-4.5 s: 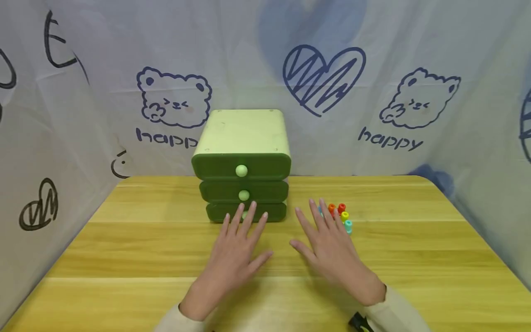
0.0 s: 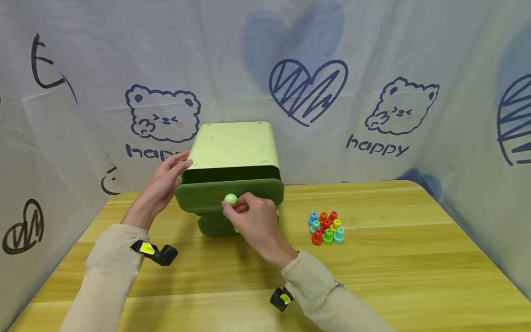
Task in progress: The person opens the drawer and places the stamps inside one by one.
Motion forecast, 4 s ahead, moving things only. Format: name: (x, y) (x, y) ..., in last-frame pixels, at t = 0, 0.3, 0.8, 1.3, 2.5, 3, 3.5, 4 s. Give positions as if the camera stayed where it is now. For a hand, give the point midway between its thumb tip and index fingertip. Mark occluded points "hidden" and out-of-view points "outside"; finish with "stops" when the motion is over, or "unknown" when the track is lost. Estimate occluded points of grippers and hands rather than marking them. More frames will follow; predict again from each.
green plastic drawer with round knob: (231, 194) (230, 197) (230, 205) (229, 214) (231, 233) stops
right hand: (229, 205) (229, 209) (229, 217) (229, 227) (240, 241) (289, 197) (323, 198) (336, 214)

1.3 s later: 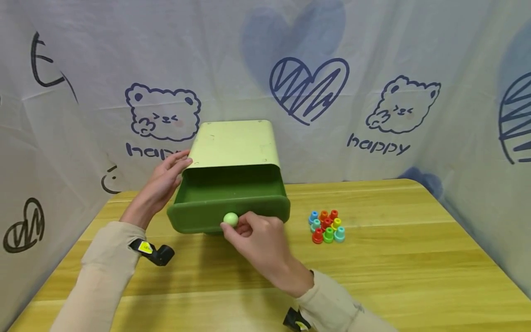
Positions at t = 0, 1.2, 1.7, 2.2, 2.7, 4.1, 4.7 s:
green plastic drawer with round knob: (230, 213) (231, 232) stops
turquoise stamp: (339, 234) (339, 234) (339, 234) (339, 234) (339, 234) (342, 233) (336, 214)
right hand: (230, 226) (241, 240) (290, 196) (324, 197) (336, 213) (337, 226) (331, 208)

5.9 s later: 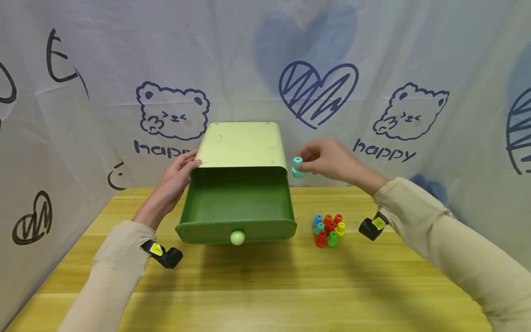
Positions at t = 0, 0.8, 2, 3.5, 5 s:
turquoise stamp: (298, 167) (242, 171) (218, 201) (222, 204) (222, 204)
right hand: (294, 165) (239, 170) (216, 197) (239, 183) (323, 198)

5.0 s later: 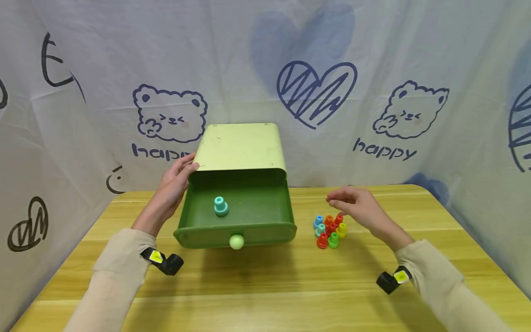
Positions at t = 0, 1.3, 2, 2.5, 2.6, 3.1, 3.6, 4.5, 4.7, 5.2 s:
green stamp: (334, 241) (334, 241) (333, 241) (333, 241) (333, 241) (334, 236) (331, 217) (313, 196) (313, 193) (303, 180)
right hand: (324, 198) (329, 228) (328, 233) (328, 234) (328, 234) (329, 229) (326, 211) (310, 192) (309, 189) (299, 177)

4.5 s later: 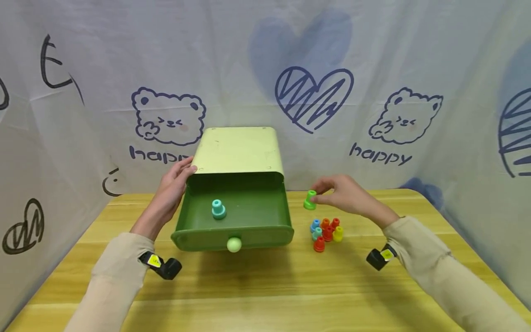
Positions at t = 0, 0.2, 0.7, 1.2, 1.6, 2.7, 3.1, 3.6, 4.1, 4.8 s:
green stamp: (310, 200) (309, 197) (299, 184) (280, 186) (261, 199) (237, 214) stops
right hand: (307, 195) (306, 192) (296, 180) (277, 185) (260, 197) (238, 209) (237, 207) (248, 195) (270, 188) (310, 206)

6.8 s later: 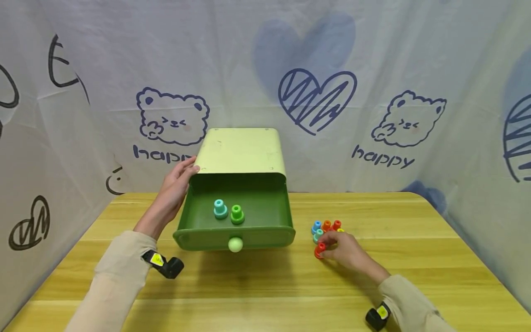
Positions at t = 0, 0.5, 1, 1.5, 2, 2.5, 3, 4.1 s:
red stamp: (319, 251) (319, 244) (320, 227) (315, 209) (311, 196) (300, 190) (284, 193) (253, 212)
right hand: (314, 245) (314, 238) (313, 220) (311, 203) (307, 192) (297, 186) (281, 189) (253, 208)

